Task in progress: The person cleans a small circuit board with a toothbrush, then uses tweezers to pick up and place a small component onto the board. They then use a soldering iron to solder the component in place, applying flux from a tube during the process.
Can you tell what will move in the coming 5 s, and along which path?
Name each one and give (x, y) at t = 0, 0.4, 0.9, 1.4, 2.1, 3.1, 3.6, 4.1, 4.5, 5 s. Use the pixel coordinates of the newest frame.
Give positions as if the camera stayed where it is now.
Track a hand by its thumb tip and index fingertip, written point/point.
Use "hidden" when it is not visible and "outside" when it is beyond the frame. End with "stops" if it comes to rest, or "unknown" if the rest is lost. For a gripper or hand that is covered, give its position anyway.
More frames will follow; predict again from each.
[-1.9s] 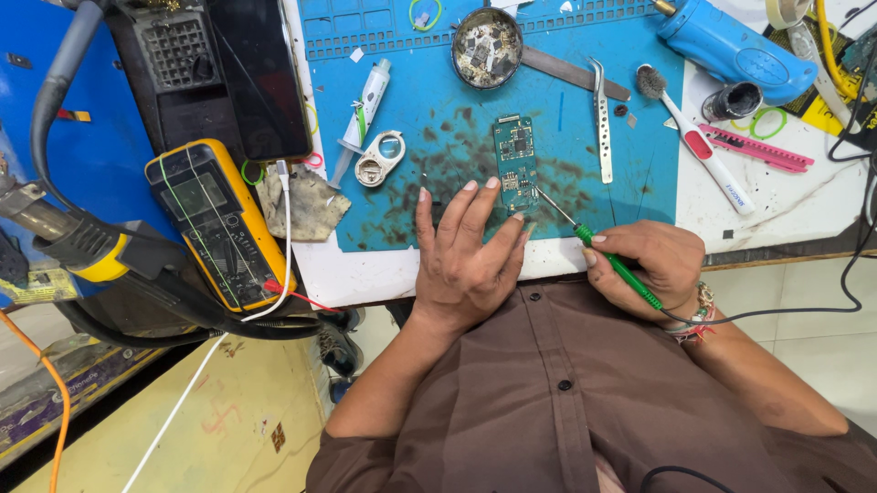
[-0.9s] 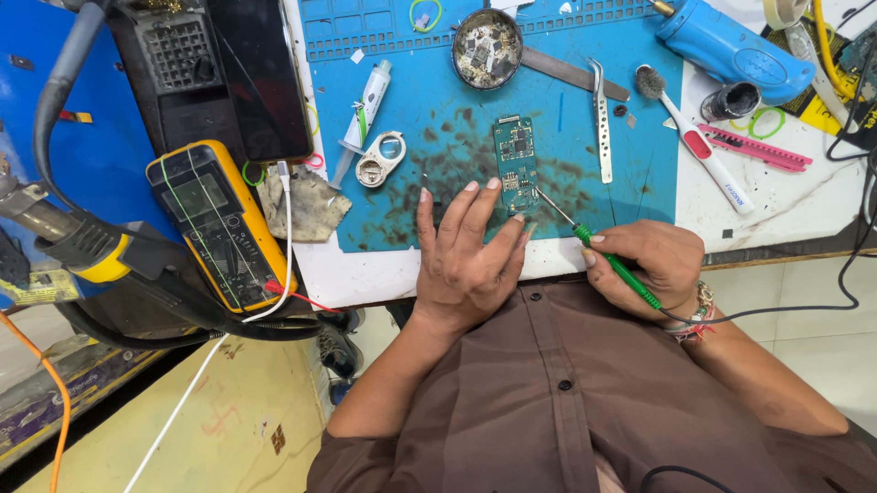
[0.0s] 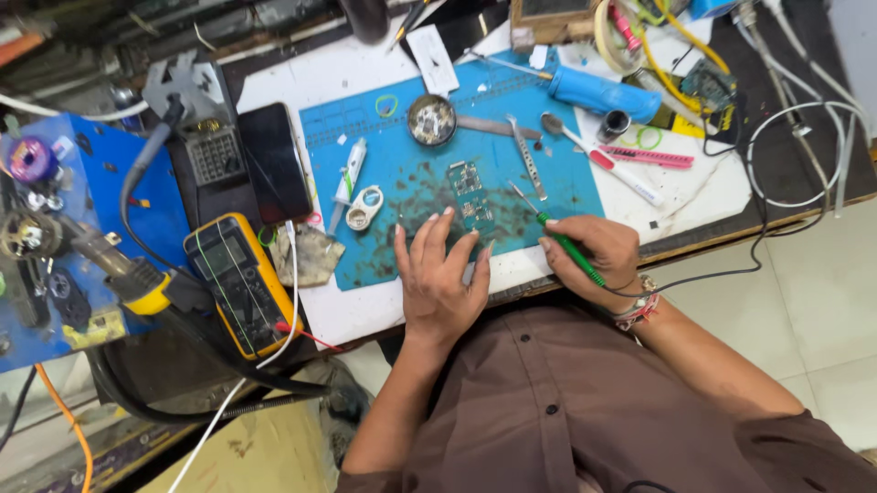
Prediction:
green-handled soldering iron: (560, 240) (562, 245) (548, 255) (551, 245) (544, 250) stops
left hand: (486, 254)/(472, 234) (489, 254)/(475, 232) (477, 258)/(465, 237) (472, 238)/(459, 219) (476, 232)/(467, 212) stops
right hand: (549, 240)/(552, 223) (550, 248)/(554, 232) (539, 257)/(542, 242) (538, 243)/(543, 233) (527, 244)/(538, 233) stops

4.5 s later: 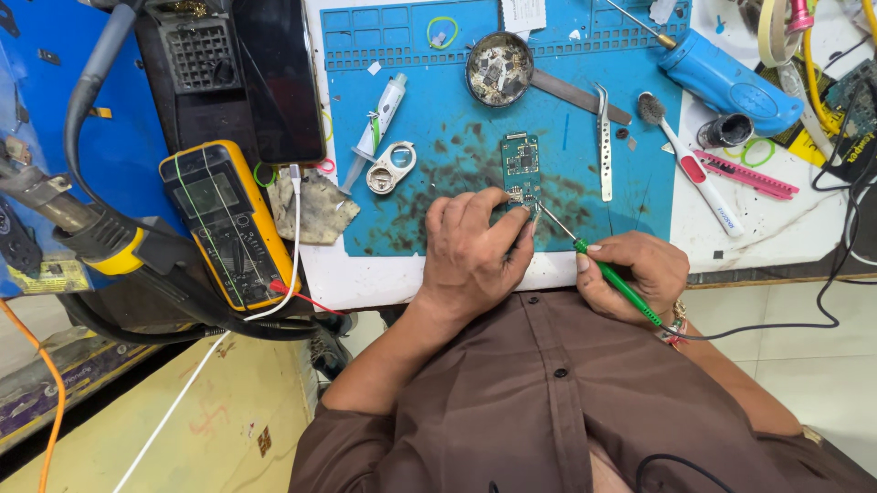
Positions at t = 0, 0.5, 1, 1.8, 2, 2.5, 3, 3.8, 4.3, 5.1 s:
green-handled soldering iron: (600, 264) (603, 261) (603, 261) (604, 233) stops
small green circuit board: (522, 177) (523, 174) (524, 174) (512, 150) stops
left hand: (530, 231)/(524, 211) (531, 227)/(524, 207) (534, 238)/(526, 205) (510, 230)/(518, 196) stops
right hand: (581, 252)/(598, 246) (583, 252)/(599, 245) (584, 252)/(600, 244) (582, 225)/(592, 216) stops

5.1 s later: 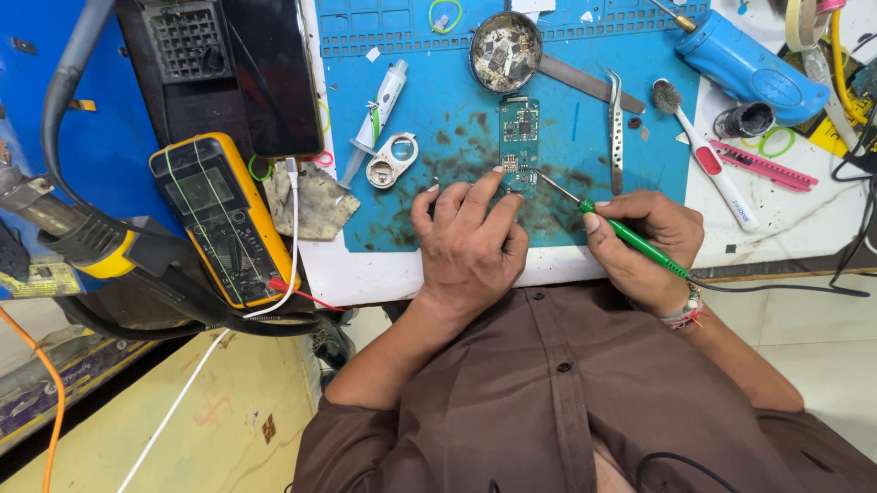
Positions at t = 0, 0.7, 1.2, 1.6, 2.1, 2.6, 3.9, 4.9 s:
green-handled soldering iron: (614, 225) (620, 222) (630, 221) (593, 238) (582, 241) (585, 238) (587, 237) (600, 233)
left hand: (511, 221)/(516, 196) (510, 220)/(514, 196) (514, 198)/(497, 146) (497, 215)/(488, 190) (502, 214)/(497, 188) stops
right hand: (592, 215)/(604, 208) (600, 211)/(613, 203) (617, 210)/(628, 202) (576, 231)/(586, 221) (566, 235)/(579, 224) (567, 234)/(579, 221) (570, 233)/(581, 222) (584, 227)/(597, 216)

